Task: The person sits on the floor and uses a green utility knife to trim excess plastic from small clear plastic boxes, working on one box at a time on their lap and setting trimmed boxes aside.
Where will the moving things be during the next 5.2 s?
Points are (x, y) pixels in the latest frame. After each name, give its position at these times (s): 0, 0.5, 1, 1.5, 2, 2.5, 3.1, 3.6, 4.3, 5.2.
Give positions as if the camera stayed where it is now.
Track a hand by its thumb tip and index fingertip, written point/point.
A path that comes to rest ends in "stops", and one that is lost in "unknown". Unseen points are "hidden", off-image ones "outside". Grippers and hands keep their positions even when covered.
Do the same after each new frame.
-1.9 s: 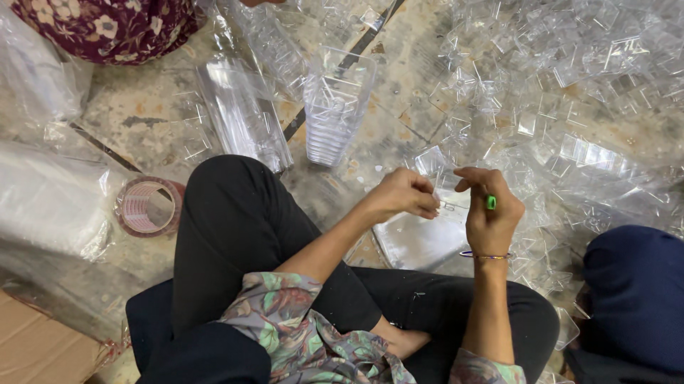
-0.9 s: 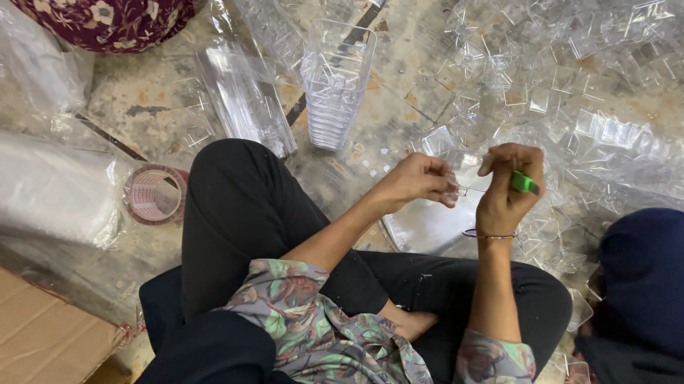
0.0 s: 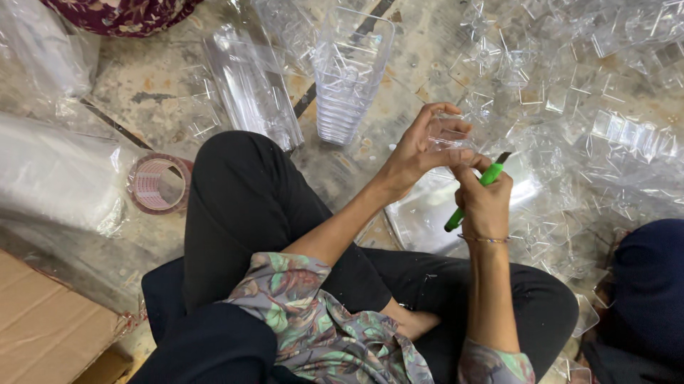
green utility knife: (480, 189) (528, 192) (500, 194) (493, 190) (488, 187) (510, 155) (534, 149) (541, 183) (530, 180) (535, 165)
small clear plastic box: (449, 137) (459, 150) (467, 158) (456, 167) (464, 165) (443, 157) (455, 149) (454, 178) (449, 190) (455, 177)
small clear plastic box: hidden hidden hidden hidden hidden hidden (530, 105) (511, 138) (502, 163) (472, 154)
left hand: (459, 159)/(456, 116) (468, 178)/(474, 122) (466, 161)/(469, 131) (446, 125)/(462, 149) (431, 111)/(450, 149) (422, 116)/(433, 131) (472, 133)/(456, 85) (477, 161)/(487, 102) (471, 169)/(493, 136) (479, 176)/(489, 139)
right hand: (458, 162)/(453, 166) (514, 153)/(515, 149) (493, 158)/(499, 147) (485, 152)/(481, 155) (485, 149)/(481, 156) (488, 134)/(482, 132) (533, 113)/(535, 84) (496, 174)/(543, 102) (553, 146)/(528, 136) (543, 145)/(549, 154)

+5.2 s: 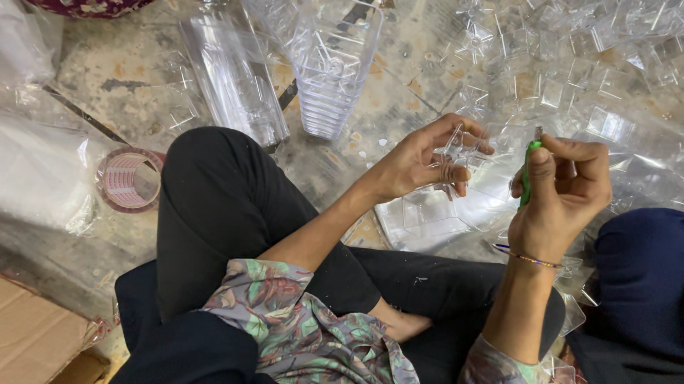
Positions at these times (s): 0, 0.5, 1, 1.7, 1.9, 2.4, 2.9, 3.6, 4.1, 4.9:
green utility knife: (530, 165) (521, 171) (533, 174) (531, 193) (552, 190) (570, 192) (553, 192) (539, 196) (528, 179) (537, 130)
small clear plastic box: (447, 176) (443, 178) (444, 181) (435, 186) (422, 202) (421, 214) (431, 186) (432, 170) (426, 182) (443, 178)
small clear plastic box: (465, 151) (459, 153) (461, 157) (476, 148) (484, 153) (487, 179) (477, 164) (451, 145) (463, 156) hidden
left hand: (472, 175)/(483, 136) (468, 176)/(476, 139) (471, 179)/(480, 144) (452, 156)/(474, 129) (439, 137)/(480, 152) (451, 161)/(473, 174) (459, 177)/(473, 150) (459, 164)/(460, 124) (460, 157)/(463, 140) (426, 127)/(440, 150)
right hand: (539, 145)/(545, 153) (530, 153)/(528, 159) (545, 157)/(544, 161) (543, 181)/(544, 185) (573, 167)/(573, 160) (514, 160)/(526, 151) (517, 155)/(519, 155) (497, 168)/(500, 164) (493, 179)/(527, 119) (517, 105)/(526, 102)

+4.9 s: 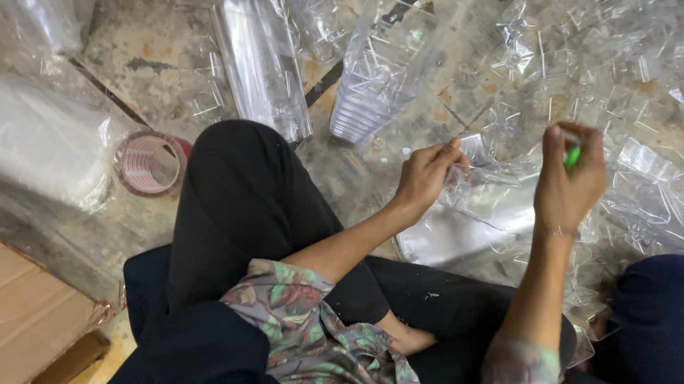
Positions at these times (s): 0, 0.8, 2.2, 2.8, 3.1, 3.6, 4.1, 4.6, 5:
green utility knife: (572, 157) (587, 192) (542, 226) (544, 232) (535, 227) (559, 239) (525, 216) (418, 240) (487, 223)
small clear plastic box: (465, 194) (473, 208) (481, 215) (474, 225) (482, 223) (467, 164) (478, 183) (386, 228) (381, 238)
left hand: (454, 141)/(465, 166) (490, 165)/(509, 150) (489, 172)/(484, 159) (477, 176)/(489, 168) (477, 166)/(479, 168) (430, 130)/(436, 129) (445, 135)/(453, 134) (462, 157)/(462, 155) (477, 147)/(469, 143)
right hand: (555, 130)/(562, 127) (553, 140)/(552, 144) (540, 187)/(551, 166) (512, 210)/(548, 169) (531, 199)/(542, 167) (614, 218)/(572, 177) (498, 207)/(538, 153) (389, 249)/(402, 207) (447, 217)/(465, 184)

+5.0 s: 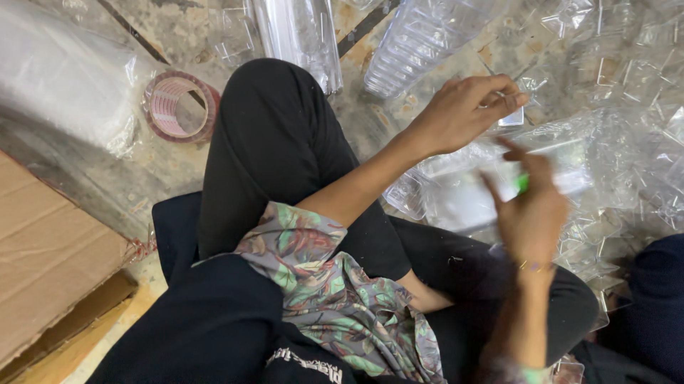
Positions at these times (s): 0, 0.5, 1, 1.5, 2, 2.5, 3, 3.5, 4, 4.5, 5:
green utility knife: (523, 183) (566, 166) (578, 179) (614, 121) (619, 156) (623, 159) (627, 157) (633, 166) (624, 193) (626, 146) (617, 97)
small clear plastic box: hidden (512, 118) (532, 139) (509, 110) (490, 103) (506, 112) (496, 112) (516, 78) (504, 120) (512, 125) (523, 103)
left hand: (522, 102)/(511, 101) (508, 104)/(498, 87) (509, 148)/(505, 153) (498, 122)/(493, 110) (476, 106)/(477, 91) (485, 123)/(488, 109) (485, 130)/(487, 113) (527, 103)/(533, 99) (498, 127)/(501, 124) (490, 141)/(492, 138) (495, 128)/(499, 123)
right hand: (480, 177)/(503, 143) (539, 129)/(539, 134) (566, 141)/(562, 151) (581, 110)/(600, 90) (630, 115)/(646, 85) (574, 138)/(612, 82) (588, 135)/(625, 93) (592, 139)/(634, 91) (597, 176)/(642, 129) (607, 121)/(605, 97) (588, 112)/(612, 101)

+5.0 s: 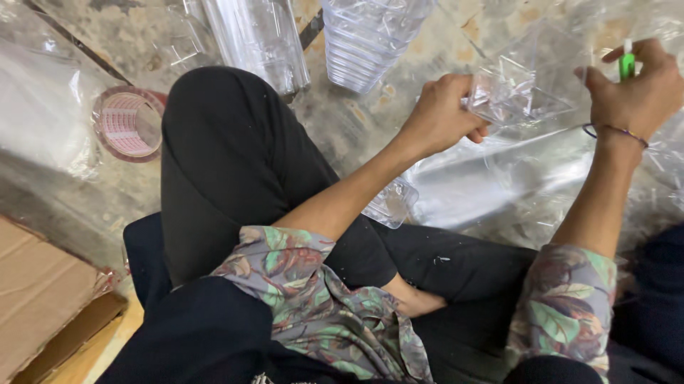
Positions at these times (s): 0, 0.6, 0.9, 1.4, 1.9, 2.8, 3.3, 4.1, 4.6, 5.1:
green utility knife: (627, 64) (657, 182) (650, 180) (578, 233) (512, 236) (551, 163) (560, 172) (595, 164) (598, 165) (590, 164)
small clear plastic box: (508, 91) (491, 88) (503, 124) (559, 218) (379, 251) stops
small clear plastic box: hidden hidden hidden hidden hidden (510, 83) (561, 100) (550, 135) (553, 131) (547, 136)
left hand: (482, 116)/(487, 109) (487, 103)/(488, 97) (488, 125)/(488, 122) (523, 70)/outside (522, 57)/(525, 56) (493, 94)/(525, 24) (500, 97)/(537, 36) (506, 130)/(502, 124) (502, 115)/(486, 112) (501, 136)/(495, 132)
right hand: (594, 83)/(621, 70) outside (603, 140)/outside (547, 208)/(673, 157) (457, 230)/(529, 160) (600, 103)/(560, 83) (565, 123)/(585, 67) (573, 132)/(639, 105) (603, 122)/(637, 106) (572, 134)/(634, 110)

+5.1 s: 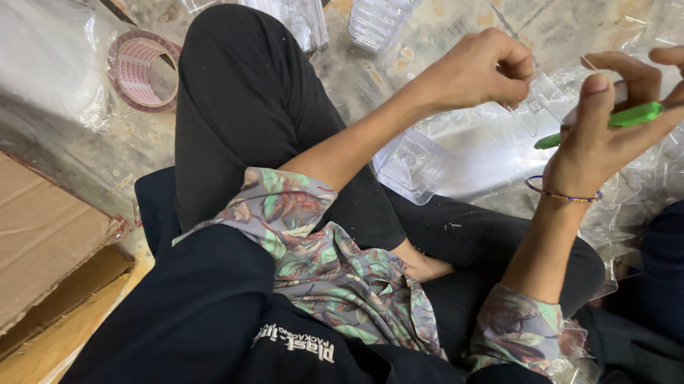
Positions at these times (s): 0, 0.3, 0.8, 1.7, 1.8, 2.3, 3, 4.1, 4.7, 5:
green utility knife: (609, 123) (614, 122) (598, 119) (579, 117) (579, 115) (576, 118) (594, 114) (580, 120) (586, 120) (588, 121)
small clear plastic box: (566, 94) (565, 91) (553, 90) (561, 80) (559, 78) (562, 78) (580, 76) (571, 87) (576, 86) (579, 85)
left hand: (520, 94)/(513, 91) (526, 79)/(516, 81) (512, 92)/(513, 92) (518, 102)/(514, 101) (518, 101)/(512, 105) (524, 96)/(510, 101) (524, 92)/(521, 94) (522, 96)/(527, 97) (523, 96)/(529, 92) (535, 94)/(529, 89)
right hand: (593, 90)/(657, 67) (605, 83)/(658, 70) (588, 74)/(660, 64) (536, 91)/(600, 38) (532, 93)/(596, 44) (543, 87)/(611, 50) (594, 79)/(640, 42) (588, 81)/(606, 59) (597, 83)/(612, 64) (597, 86)/(614, 70)

